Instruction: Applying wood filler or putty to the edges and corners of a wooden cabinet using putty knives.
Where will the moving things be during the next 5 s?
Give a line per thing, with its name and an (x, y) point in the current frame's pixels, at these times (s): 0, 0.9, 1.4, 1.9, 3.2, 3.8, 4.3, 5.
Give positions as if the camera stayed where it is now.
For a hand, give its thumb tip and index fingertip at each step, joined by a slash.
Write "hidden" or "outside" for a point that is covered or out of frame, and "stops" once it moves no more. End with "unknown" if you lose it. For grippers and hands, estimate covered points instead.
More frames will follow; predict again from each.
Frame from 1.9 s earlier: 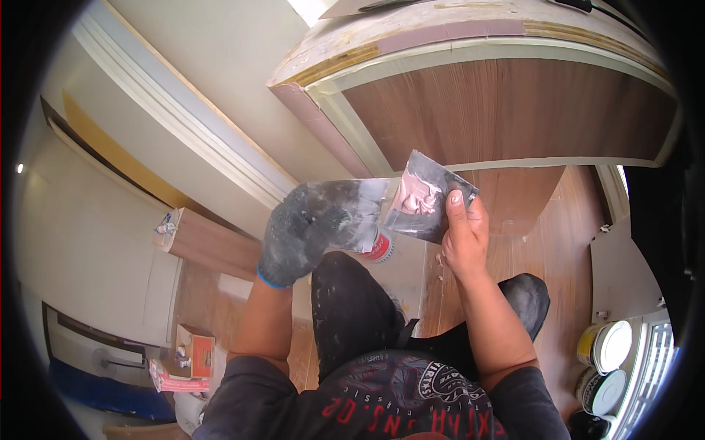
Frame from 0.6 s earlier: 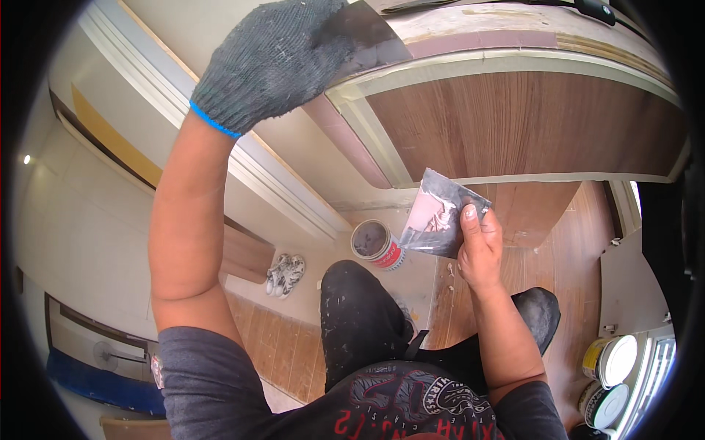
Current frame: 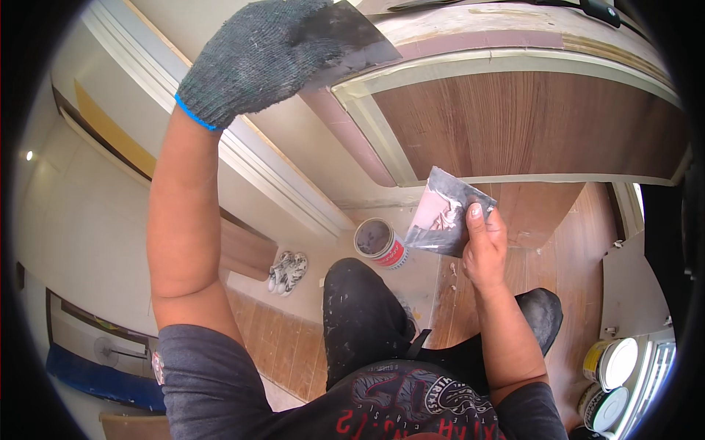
wide rectangular metal putty scraper: (352, 46) (318, 62) (301, 41) (309, 73) (302, 65) (292, 55) (323, 59) (301, 61)
left hand: (349, 43)/(349, 25) (297, 53)/(282, 20) (291, 42)/(275, 12) (298, 65)/(283, 40) (284, 62)/(278, 35) (277, 52)/(267, 42) (307, 53)/(296, 46) (288, 55)/(278, 37)

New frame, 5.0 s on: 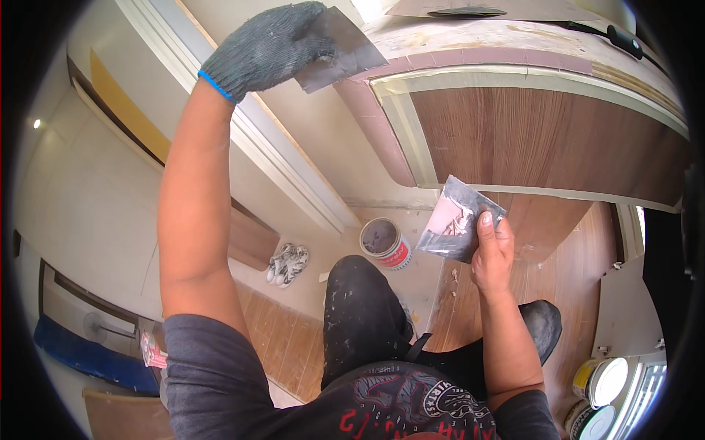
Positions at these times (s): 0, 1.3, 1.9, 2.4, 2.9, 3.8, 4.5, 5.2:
wide rectangular metal putty scraper: (337, 51) (287, 68) (395, 238) (431, 232) (518, 223) (620, 53) (617, 56) (593, 33)
tapered metal putty knife with pink filler: (458, 220) (459, 218) (443, 243) (526, 211) (555, 210) (536, 208) stops
left hand: (326, 42)/(315, 24) (283, 68)/(268, 59) (380, 225)/(381, 216) (416, 229)/(418, 192) (496, 238)/(512, 213) (612, 49)/(598, 2) (615, 54)/(605, 16) (616, 39)/(578, 1)
right hand: (489, 214)/(472, 205) (487, 212)/(472, 201) (468, 216)/(447, 212) (557, 221)/(539, 197) (576, 225)/(559, 194) (557, 216)/(539, 201) stops

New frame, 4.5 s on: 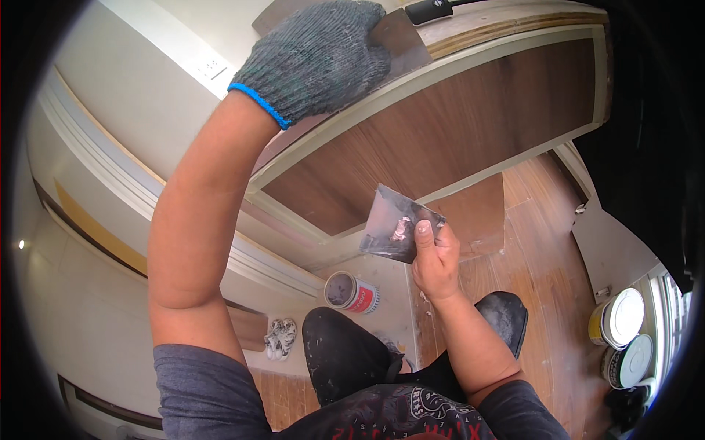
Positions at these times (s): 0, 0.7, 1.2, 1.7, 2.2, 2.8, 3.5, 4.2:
wide rectangular metal putty scraper: (397, 46) (356, 50) (363, 63) (355, 59) (367, 67) (339, 60) (329, 82) (313, 59)
left hand: (387, 49)/(371, 15) (366, 40)/(341, 28) (356, 57)/(336, 22) (352, 60)/(332, 30) (356, 71)/(341, 33) (335, 58)/(314, 36) (318, 81)/(302, 44) (316, 67)/(274, 52)

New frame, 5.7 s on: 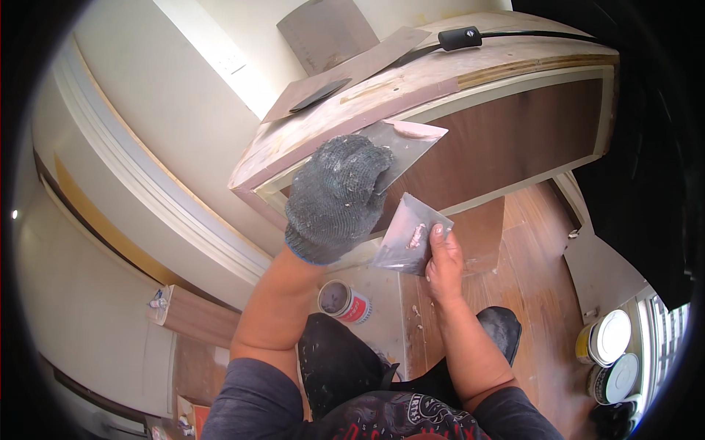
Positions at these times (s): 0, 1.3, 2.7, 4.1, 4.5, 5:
wide rectangular metal putty scraper: (399, 148) (316, 311) (472, 46) (464, 60) (459, 61) (461, 29)
tapered metal putty knife with pink filler: (411, 235) (372, 269) (403, 243) stops
left hand: (376, 168)/(381, 156) (318, 311)/(313, 297) (464, 52)/(445, 23) (457, 63)/(442, 24) (453, 62)/(438, 24) (469, 19)/outside
right hand: (441, 224)/(420, 219) (386, 256)/(375, 251) (415, 243)/(410, 235) (420, 242)/(415, 236) stops

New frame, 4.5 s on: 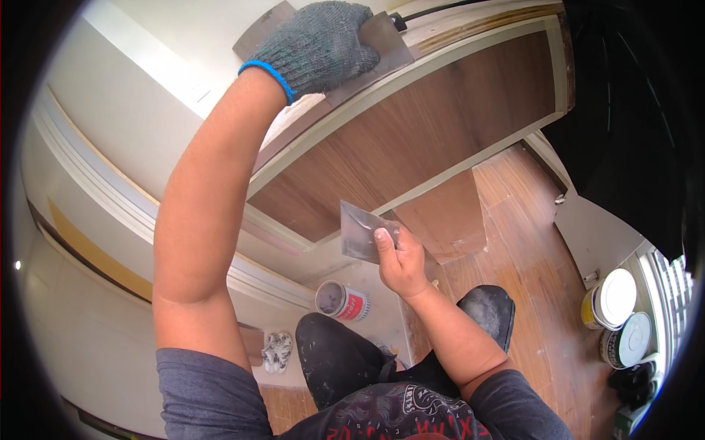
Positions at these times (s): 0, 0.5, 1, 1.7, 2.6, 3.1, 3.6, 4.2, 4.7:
wide rectangular metal putty scraper: (380, 49) (363, 20) (320, 195) (319, 253) (417, 28) (419, 11) (426, 33) (418, 29) (418, 34)
tapered metal putty knife with pink filler: (367, 233) (368, 233) (383, 231) (393, 214) stops
left hand: (372, 52)/(355, 20) (363, 9)/outside (307, 194)/(302, 179) (319, 259)/(314, 245) (415, 33)/(393, 14) (415, 14)/(386, 3) (426, 34)/(400, 25) (422, 15)/(396, 6) (429, 20)/(405, 12)
right hand: (378, 229)/(374, 226) (380, 227)/(377, 224) (401, 207)/(379, 208) (423, 210)/(404, 196) (406, 217)/(399, 213) (408, 215)/(403, 213) unknown

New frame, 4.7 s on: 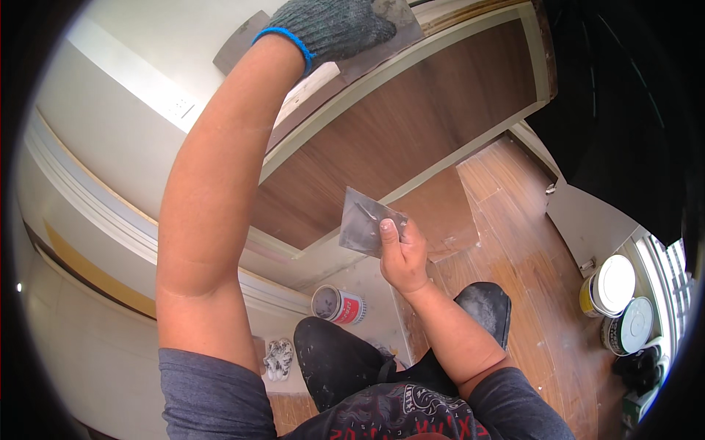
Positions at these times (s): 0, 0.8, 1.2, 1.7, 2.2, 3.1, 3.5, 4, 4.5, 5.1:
wide rectangular metal putty scraper: (380, 35) (378, 35) (375, 39) (351, 35) (352, 49) (439, 71) (423, 71) (367, 101) (267, 229) (322, 304)
tapered metal putty knife with pink filler: (369, 223) (371, 224) (369, 224) (369, 223) (369, 223) (371, 225) (372, 222) (371, 223) (367, 231) (346, 300)
left hand: (389, 20)/(367, 14) (389, 22)/outside (387, 23)/(366, 5) (360, 21)/(342, 1) (356, 33)/(341, 17) (403, 96)/(409, 79) (391, 96)/(396, 81) (341, 135)/(343, 118) (264, 241)/(257, 228) (310, 298)/(312, 291)
right hand: (385, 220)/(380, 218) (384, 220)/(380, 219) (384, 220)/(379, 217) (385, 219)/(381, 217) (384, 219)/(379, 216) (385, 216)/(381, 219) (386, 214)/(382, 216) (386, 214)/(381, 216) (385, 212)/(374, 213) (336, 274)/(329, 276)

